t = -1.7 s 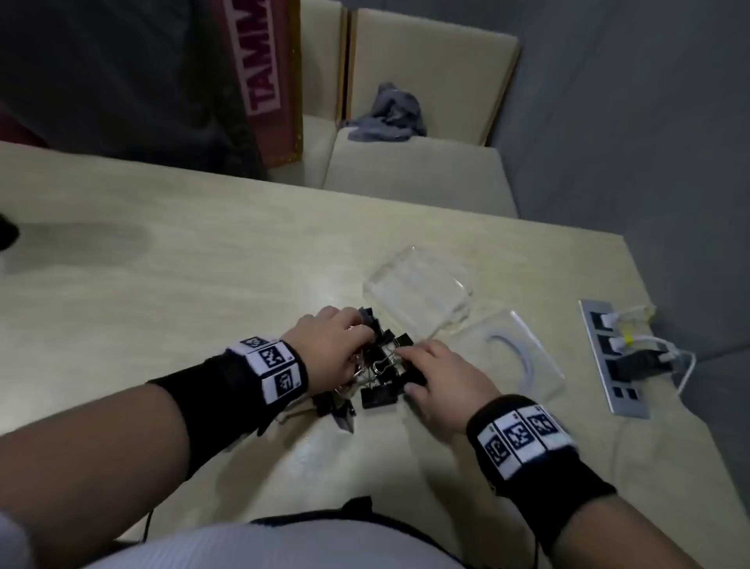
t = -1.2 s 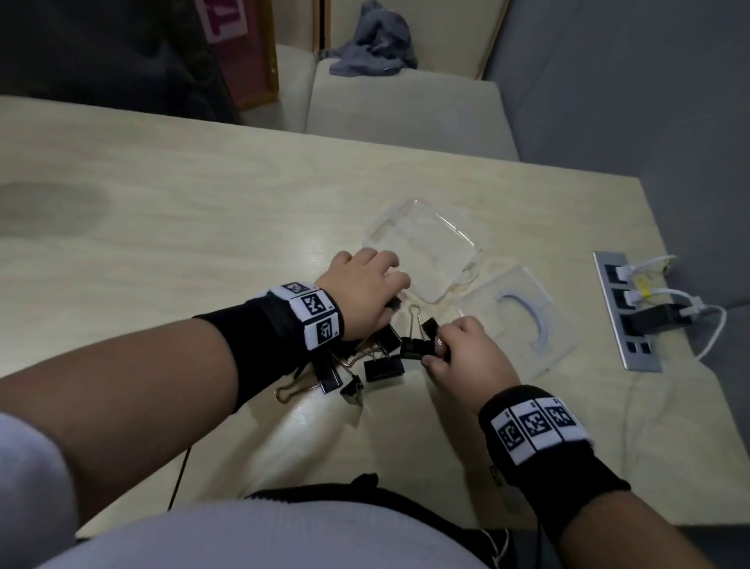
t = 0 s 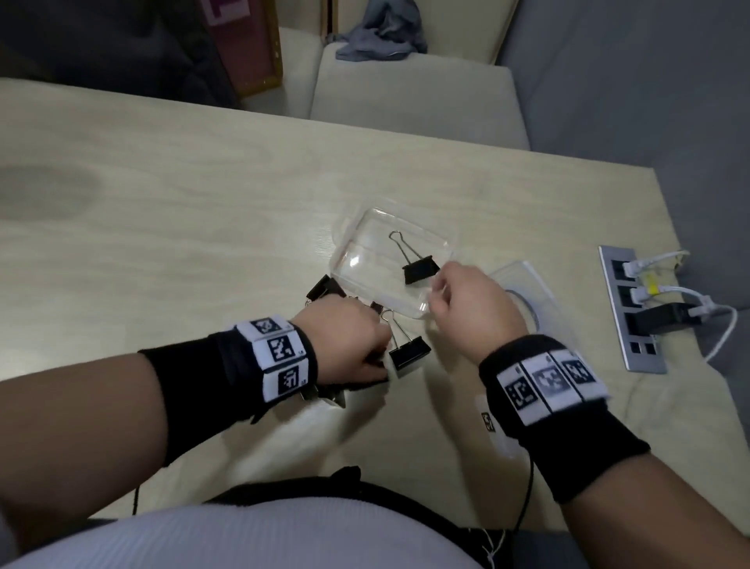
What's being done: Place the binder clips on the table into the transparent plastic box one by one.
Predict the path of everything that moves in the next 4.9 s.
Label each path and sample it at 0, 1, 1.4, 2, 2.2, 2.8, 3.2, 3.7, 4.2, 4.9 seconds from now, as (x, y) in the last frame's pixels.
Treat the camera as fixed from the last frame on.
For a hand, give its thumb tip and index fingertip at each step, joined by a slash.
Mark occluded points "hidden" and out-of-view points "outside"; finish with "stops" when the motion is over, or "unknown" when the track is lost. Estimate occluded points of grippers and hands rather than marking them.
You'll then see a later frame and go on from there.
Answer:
large black binder clip: (420, 270) (418, 289) stops
large black binder clip: (409, 353) (426, 352) (444, 337) (420, 279) (412, 280) stops
large black binder clip: (372, 367) (378, 363) (382, 256) (351, 260) (348, 252) (320, 266) stops
large black binder clip: (358, 338) (358, 338) (358, 338) (358, 338) (358, 338) (360, 382) (394, 343) (442, 288) (440, 262) (440, 258)
large black binder clip: (305, 376) (305, 376) (305, 376) (305, 376) (305, 376) (305, 376) (305, 376) (307, 383) (318, 353) (351, 247)
left hand: (389, 368)/(375, 345) (378, 378)/(384, 351) (381, 270)/(398, 252) (351, 252)/(366, 259) (355, 247)/(367, 244) (335, 323)/(346, 318) (306, 371)/(323, 360) (308, 370)/(339, 356) (315, 371)/(320, 340) (357, 258)/(343, 233)
right hand: (433, 289)/(433, 291) (419, 362)/(429, 348) (432, 350)/(443, 335) (416, 291)/(418, 271) (417, 287)/(412, 267) (365, 389)/(364, 370) (386, 339)/(397, 330) (441, 283)/(446, 268) (442, 262)/(468, 243) (443, 264)/(447, 246)

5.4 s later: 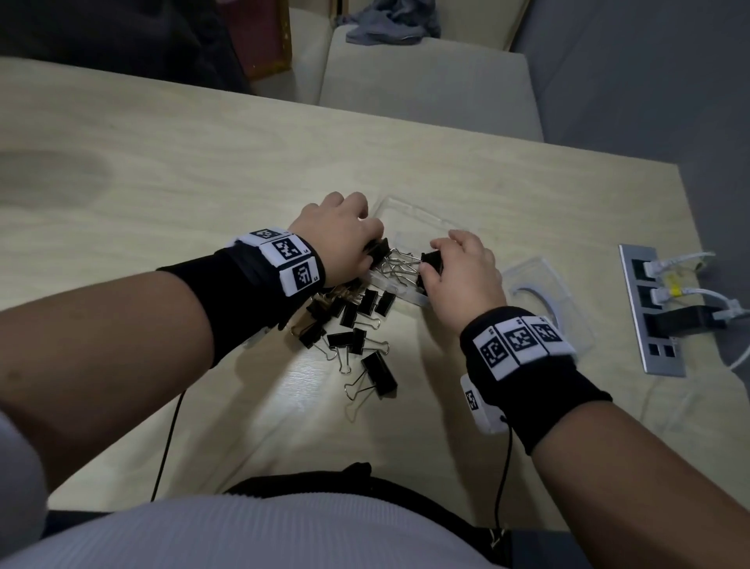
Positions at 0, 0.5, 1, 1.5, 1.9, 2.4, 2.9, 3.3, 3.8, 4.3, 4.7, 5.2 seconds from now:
transparent plastic box: (412, 248) (412, 248) (412, 248) (412, 248) (412, 248) (411, 247) (407, 275) (410, 281) stops
large black binder clip: (430, 265) (429, 271) (449, 308) stops
large black binder clip: (379, 251) (374, 254) (372, 284) stops
large black binder clip: (379, 374) (379, 374) (381, 377) (406, 356) (417, 270) (400, 284) stops
small black binder clip: hidden hidden hidden hidden (344, 335) (337, 304) (366, 246) (401, 253) stops
small black binder clip: hidden hidden hidden hidden hidden hidden (355, 323) (359, 331) (365, 341) (431, 246) (440, 258) (440, 258)
left hand: (370, 255)/(373, 233) (368, 259)/(377, 241) (324, 331)/(336, 312) (339, 343)/(345, 328) (346, 338)/(358, 323) (341, 320)/(352, 290) (375, 263)/(369, 238) (371, 229)/(375, 212) (325, 308)/(330, 286) (331, 289)/(337, 272) (322, 286)/(325, 272) (320, 267)/(324, 258)
right hand: (425, 260)/(433, 241) (415, 271)/(436, 252) (375, 405)/(365, 353) (390, 380)/(402, 336) (396, 278)/(424, 242) (412, 297)/(414, 276) (416, 308)/(419, 296) (352, 391)/(343, 341) (371, 363)/(366, 352) (424, 245)/(432, 221) (380, 354)/(363, 334) (387, 359)/(383, 345)

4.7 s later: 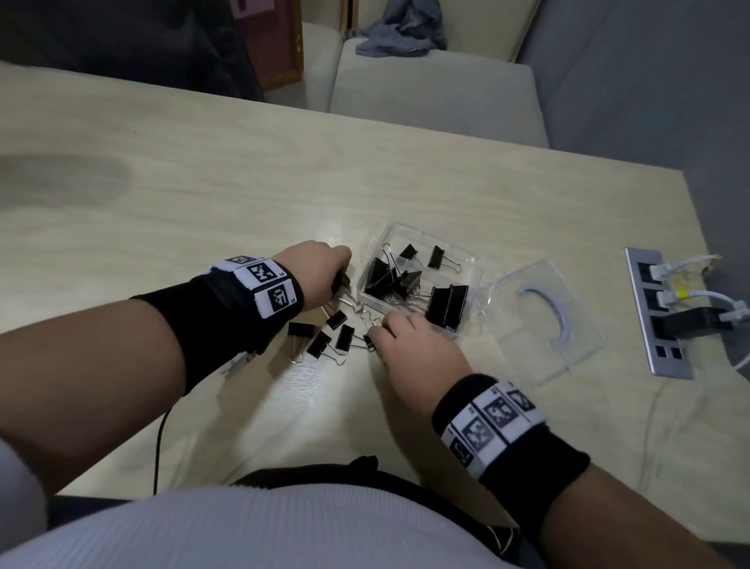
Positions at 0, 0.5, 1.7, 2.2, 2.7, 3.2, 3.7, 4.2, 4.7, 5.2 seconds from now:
small blue-gray binder clip: hidden (352, 267) (379, 259) (409, 225) (419, 240) (419, 240) (419, 240) (419, 240) hidden hidden
small black binder clip: (391, 312) (391, 312) (391, 312) (391, 312) (410, 364) (426, 311) (452, 273) (452, 273) (452, 273) hidden
small black binder clip: (345, 338) (345, 338) (345, 338) (345, 338) (345, 338) (345, 338) (345, 338) (383, 354) (427, 290) (456, 248)
small black binder clip: (319, 344) (319, 344) (319, 344) (319, 344) (319, 344) (319, 344) (319, 344) (319, 344) (319, 344) (361, 350)
small black binder clip: (301, 330) (301, 330) (301, 330) (301, 330) (301, 330) (311, 322) (321, 315) (329, 304) (405, 231) (405, 231)
left hand: (332, 284)/(336, 271) (331, 265)/(336, 256) (365, 225)/(376, 228) (390, 189)/(398, 188) (335, 296)/(342, 280) (314, 326)/(322, 310) (318, 323)/(326, 302) (333, 324)/(337, 293) (403, 217)/(401, 180) (333, 331)/(348, 304)
right hand: (389, 349)/(372, 330) (396, 355)/(391, 341) (439, 286)/(439, 274) (436, 284)/(434, 277) (418, 360)/(410, 345) (411, 308)/(418, 294) (374, 324)/(368, 307) (373, 357)/(369, 330) (473, 228)/(489, 235) (374, 375)/(351, 353)

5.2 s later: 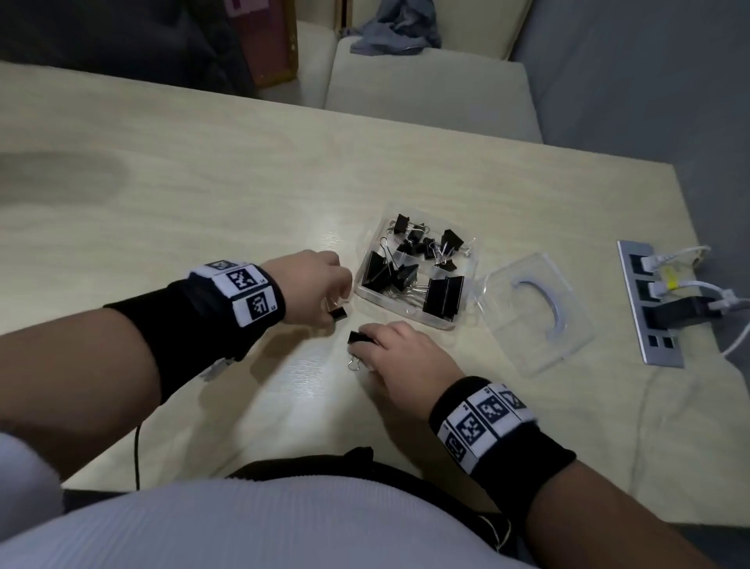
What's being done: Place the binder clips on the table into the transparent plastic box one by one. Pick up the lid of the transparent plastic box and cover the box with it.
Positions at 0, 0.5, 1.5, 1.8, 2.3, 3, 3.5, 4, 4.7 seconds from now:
transparent lid with handle: (536, 312) (536, 312) (536, 312) (536, 312) (536, 312) (536, 312) (536, 312) (540, 305) (527, 337)
large black binder clip: (405, 277) (405, 277) (407, 276) (407, 277) (418, 276) (422, 281) (417, 285) (396, 286) (396, 286)
small black binder clip: (359, 339) (383, 352) hidden hidden hidden hidden hidden hidden hidden
small black binder clip: (337, 313) (337, 316) (405, 223) stops
left hand: (331, 323)/(345, 297) (326, 325)/(334, 306) (383, 236)/(390, 216) (369, 253)/(375, 231) (361, 267)/(389, 230) (397, 259)/(399, 257) (389, 268)/(385, 265) (383, 252)/(388, 242) (361, 251)/(367, 224)
right hand: (372, 366)/(349, 345) (389, 353)/(387, 343) (399, 286)/(409, 262) (396, 288)/(409, 267) (428, 269)/(418, 256) (433, 260)/(435, 258) (426, 276)/(419, 266) (495, 281)/(521, 281) (492, 318)/(507, 304)

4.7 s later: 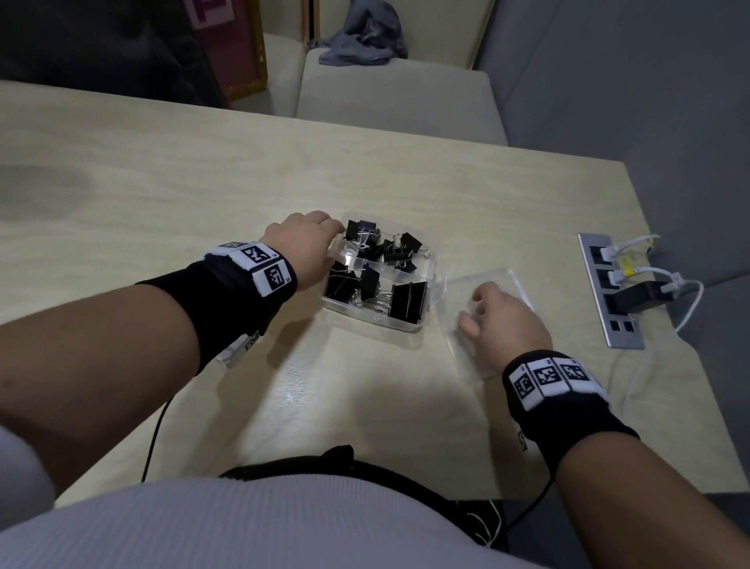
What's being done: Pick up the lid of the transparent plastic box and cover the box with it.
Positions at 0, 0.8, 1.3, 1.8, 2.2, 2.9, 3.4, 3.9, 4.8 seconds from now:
transparent plastic box: (379, 273) (379, 273) (379, 273) (379, 273) (379, 273) (379, 273) (364, 268) (366, 263) (372, 288)
transparent lid with handle: (489, 323) (473, 301) (438, 213) (410, 210) (384, 237) (370, 266) (369, 267) (368, 259) (372, 281)
left hand: (334, 253)/(339, 226) (322, 254)/(328, 225) (370, 219)/(361, 180) (375, 211)/(367, 202) (334, 217)/(332, 233) (319, 243)/(303, 253) (318, 237)/(304, 249) (318, 228)/(301, 245) (323, 268)/(312, 273)
right hand: (464, 312)/(478, 298) (501, 290)/(526, 294) (478, 210)/(461, 176) (453, 198)/(446, 159) (436, 250)/(445, 241) (432, 269)/(431, 273) (428, 269)/(430, 275) (428, 259)/(429, 263) (430, 276)/(428, 276)

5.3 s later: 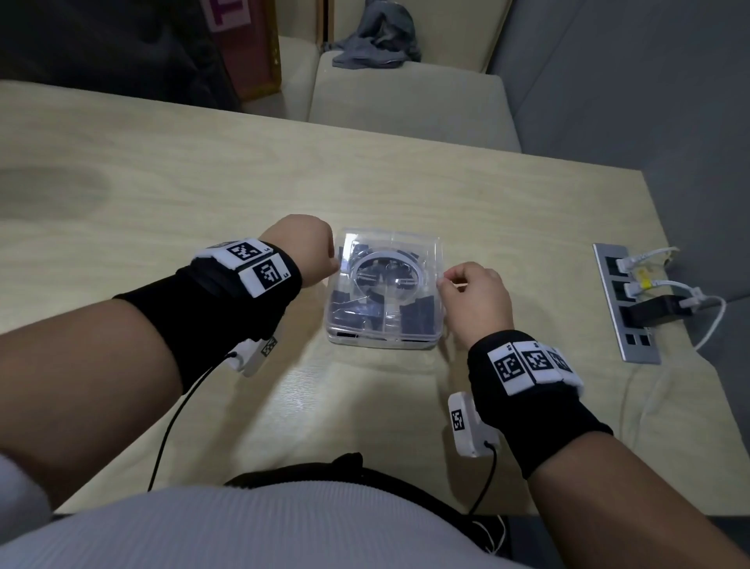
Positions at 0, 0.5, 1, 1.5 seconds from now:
left hand: (331, 259)/(322, 264) (341, 269)/(321, 262) (331, 270)/(324, 262) (324, 272)/(322, 252)

